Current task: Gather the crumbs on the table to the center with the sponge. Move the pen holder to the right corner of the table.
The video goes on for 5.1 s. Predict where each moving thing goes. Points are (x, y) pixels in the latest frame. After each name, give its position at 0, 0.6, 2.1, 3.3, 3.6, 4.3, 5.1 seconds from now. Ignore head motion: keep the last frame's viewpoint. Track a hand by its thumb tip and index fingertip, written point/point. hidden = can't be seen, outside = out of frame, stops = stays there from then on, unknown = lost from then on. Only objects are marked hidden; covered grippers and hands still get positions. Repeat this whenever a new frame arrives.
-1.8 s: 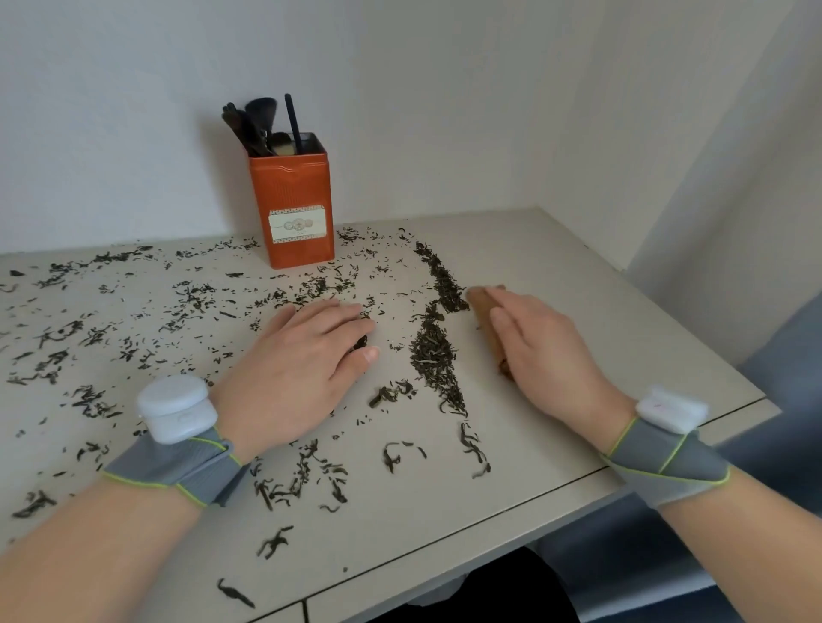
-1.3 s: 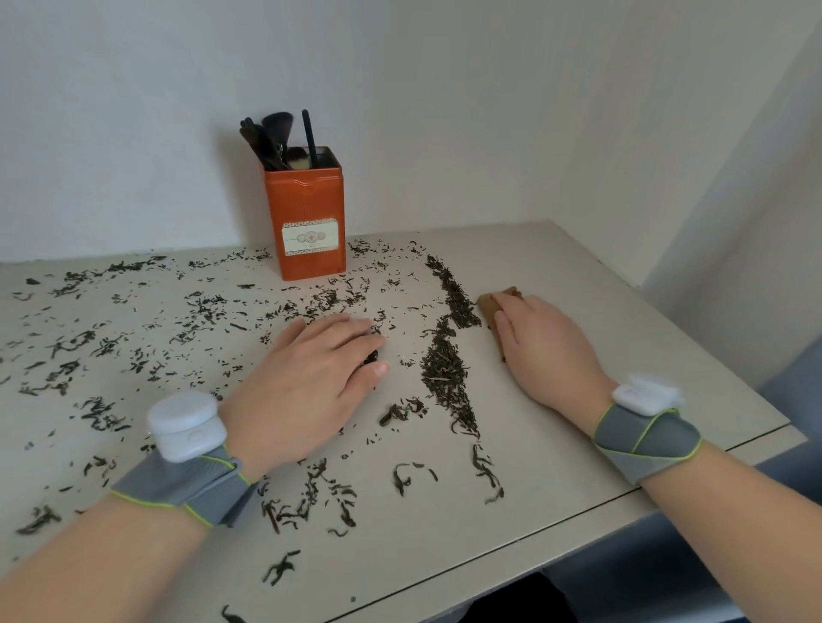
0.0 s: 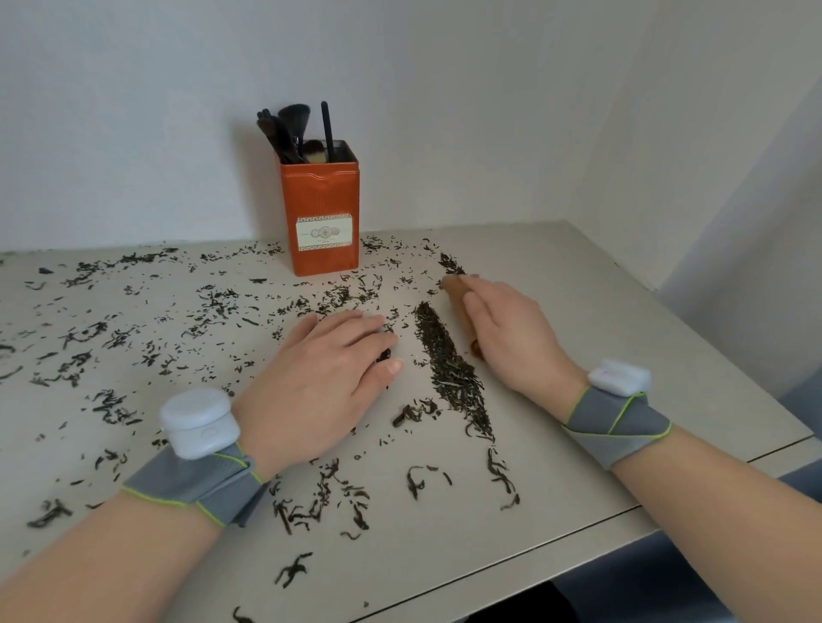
brown sponge: (459, 303) (467, 268) (457, 261) (401, 254) (379, 233) (379, 274) (402, 268)
left hand: (394, 356)/(399, 329) (393, 353)/(397, 327) (390, 348)/(396, 324) (389, 346)/(393, 322) (389, 345)/(394, 319) (319, 245)/(309, 231) (337, 230)/(305, 193)
right hand: (473, 295)/(459, 279) (475, 262)/(471, 258) (468, 248)/(452, 240) (415, 246)/(397, 234) (387, 226)/(375, 220) (392, 268)/(369, 261) (414, 258)/(392, 249)

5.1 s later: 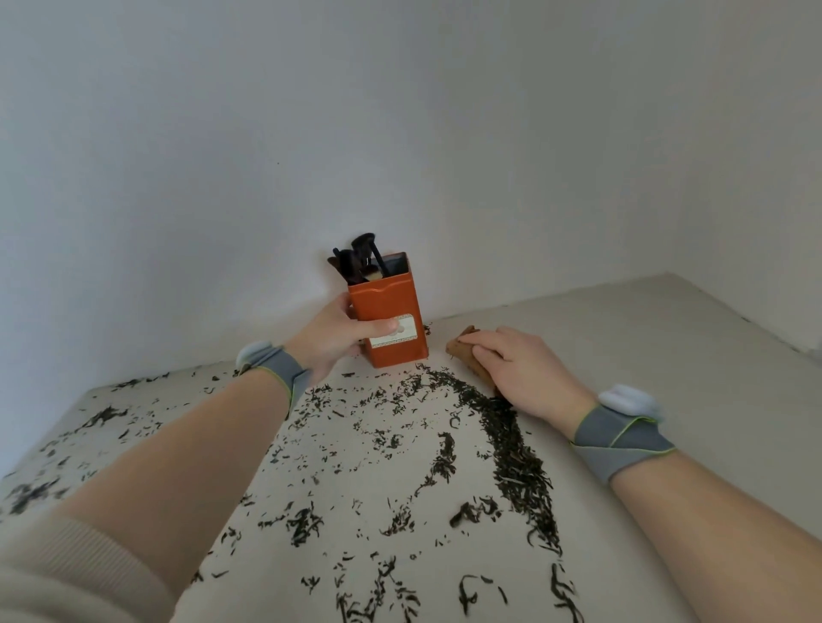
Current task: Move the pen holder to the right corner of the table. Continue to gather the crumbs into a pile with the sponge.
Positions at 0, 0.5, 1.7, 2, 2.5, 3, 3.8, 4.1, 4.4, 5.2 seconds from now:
brown sponge: (467, 353) (464, 366) (459, 368) (459, 368) (459, 368) (459, 369) (465, 371) (466, 368) (468, 333) (374, 342)
orange tin pen holder with brushes: (389, 316) (381, 275) (578, 263) stops
left hand: (403, 328)/(381, 296) (395, 288)/(377, 258) (585, 270)/(568, 252) (590, 275)/(572, 260) (593, 272)/(556, 259) (573, 262)/(522, 245) (378, 426)/(376, 390) (369, 434)/(373, 401) (369, 432)/(376, 404) (364, 426)/(375, 409)
right hand: (477, 344)/(457, 336) (473, 351)/(452, 349) (469, 358)/(450, 353) (470, 358)/(452, 353) (472, 357)/(452, 354) (472, 359)/(452, 353) (466, 365)/(458, 350) (470, 359)/(457, 345) (465, 317)/(458, 307) (379, 334)/(378, 333)

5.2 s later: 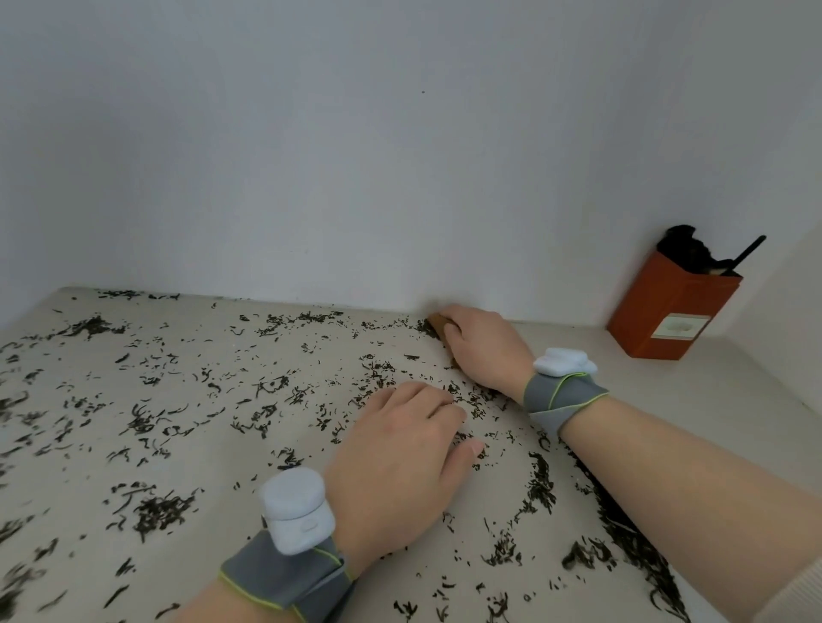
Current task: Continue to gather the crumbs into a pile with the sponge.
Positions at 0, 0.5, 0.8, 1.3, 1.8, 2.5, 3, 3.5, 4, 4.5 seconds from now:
brown sponge: (439, 328) (547, 326) (538, 342) (457, 337) (462, 320) (512, 350) (550, 351) (544, 377) (529, 364) (600, 409)
pile of dark tea-leaf crumbs: (623, 527) (623, 527) (623, 527) (623, 527) (623, 527) (623, 527) (623, 527) (614, 510) (591, 493) (577, 488)
right hand: (452, 321)/(442, 318) (558, 310)/(541, 306) (549, 337)/(541, 330) (465, 333)/(458, 318) (473, 321)/(468, 307) (518, 351)/(519, 349) (561, 342)/(550, 340) (555, 384)/(554, 383) (540, 356)/(531, 354) (610, 411)/(600, 398)

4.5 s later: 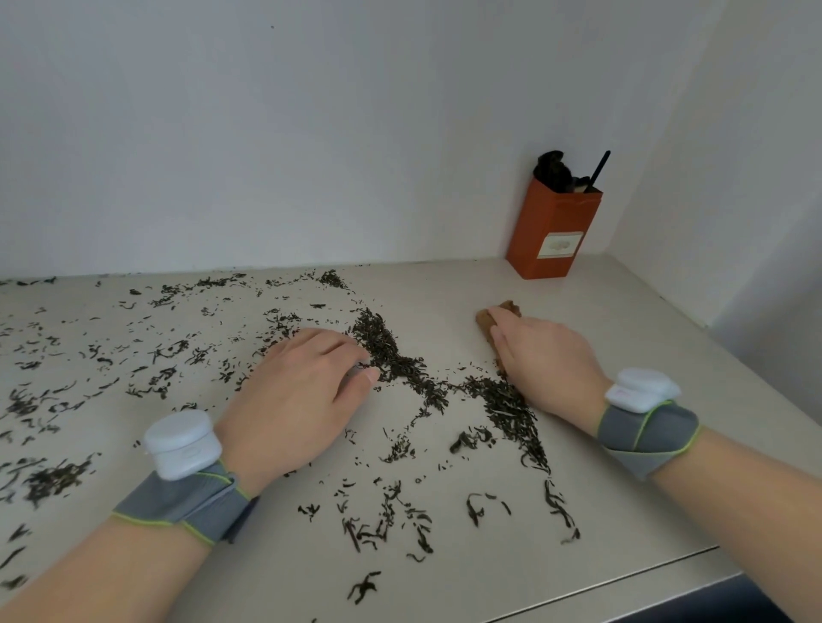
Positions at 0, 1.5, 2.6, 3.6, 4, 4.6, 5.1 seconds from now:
brown sponge: (491, 325) (429, 333) (428, 359) (442, 389) (520, 394) (468, 453) (416, 465)
pile of dark tea-leaf crumbs: (478, 396) (438, 398) (414, 397) (408, 396) (397, 391) (397, 391) (387, 413)
left hand: (369, 367)/(365, 355) (372, 367)/(369, 353) (375, 371)/(372, 354) (376, 368)/(370, 353) (377, 369)/(371, 354) (367, 362)/(361, 350) (354, 349)/(349, 345)
right hand: (497, 325)/(492, 316) (437, 333)/(435, 327) (440, 369)/(438, 369) (460, 413)/(450, 399) (534, 387)/(520, 382) (501, 497)/(487, 483) (430, 457)/(422, 457)

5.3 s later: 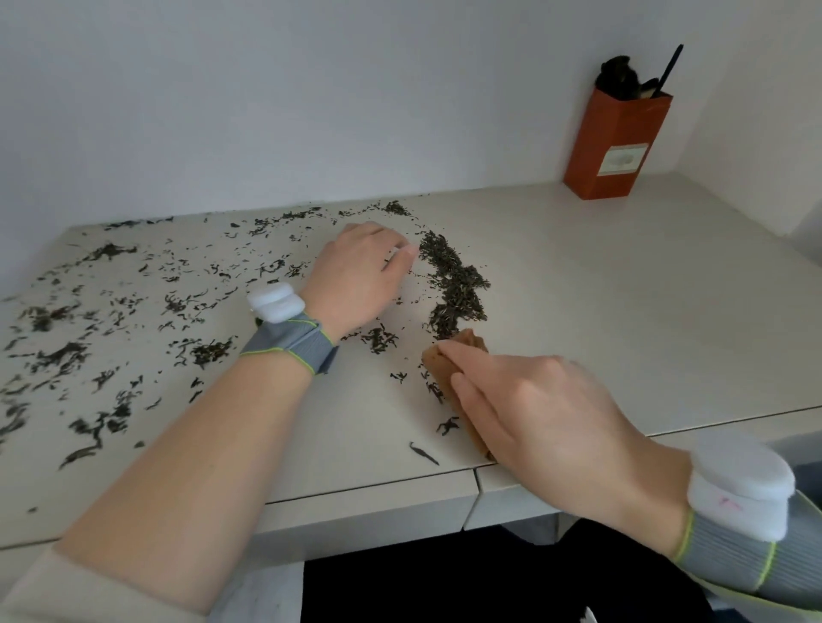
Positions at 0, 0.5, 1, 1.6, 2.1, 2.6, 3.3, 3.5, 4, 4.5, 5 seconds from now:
brown sponge: (447, 376) (393, 354) (520, 340) (432, 336) (504, 294) (459, 293) (525, 252) (491, 256) (428, 257) (487, 232) (407, 240)
pile of dark tea-leaf crumbs: (453, 288) (452, 288) (454, 298) (452, 289) (455, 291) (433, 298) (415, 303) (415, 303) (404, 308) stops
left hand: (408, 245)/(403, 249) (386, 233)/(382, 240) (388, 235)/(383, 239) (383, 232)/(375, 237) (409, 243)/(401, 245) (383, 270)/(374, 265) (380, 271)/(377, 264) (379, 271)/(376, 264) (375, 266)/(371, 262) stops
right hand: (462, 376)/(447, 366) (410, 367)/(409, 357) (533, 336)/(526, 338) (452, 370)/(435, 351) (516, 294)/(517, 304) (469, 317)/(468, 312) (533, 243)/(534, 250) (500, 255)/(502, 259) (438, 251)/(437, 257) (493, 224)/(498, 232) (417, 247)/(415, 244)

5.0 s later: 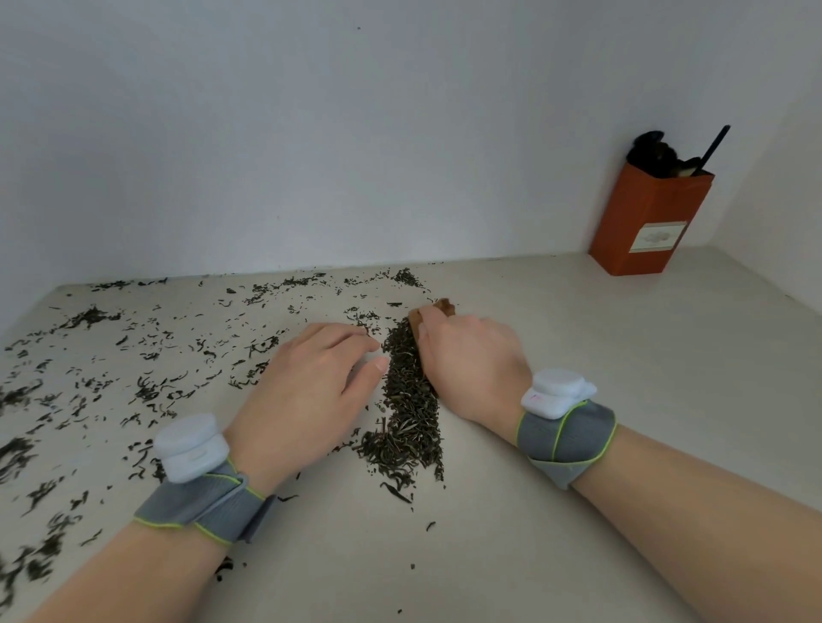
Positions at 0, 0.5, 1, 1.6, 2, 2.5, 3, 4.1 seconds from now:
brown sponge: (420, 322) (497, 290) (404, 295) (459, 264) (420, 260) (385, 260) (444, 260) (366, 267)
right hand: (431, 331)/(429, 326) (506, 278)/(512, 286) (411, 295)/(416, 298) (466, 264)/(477, 264) (425, 272)/(433, 266) (396, 250)/(389, 255) (445, 259)/(457, 264) (375, 255)/(364, 260)

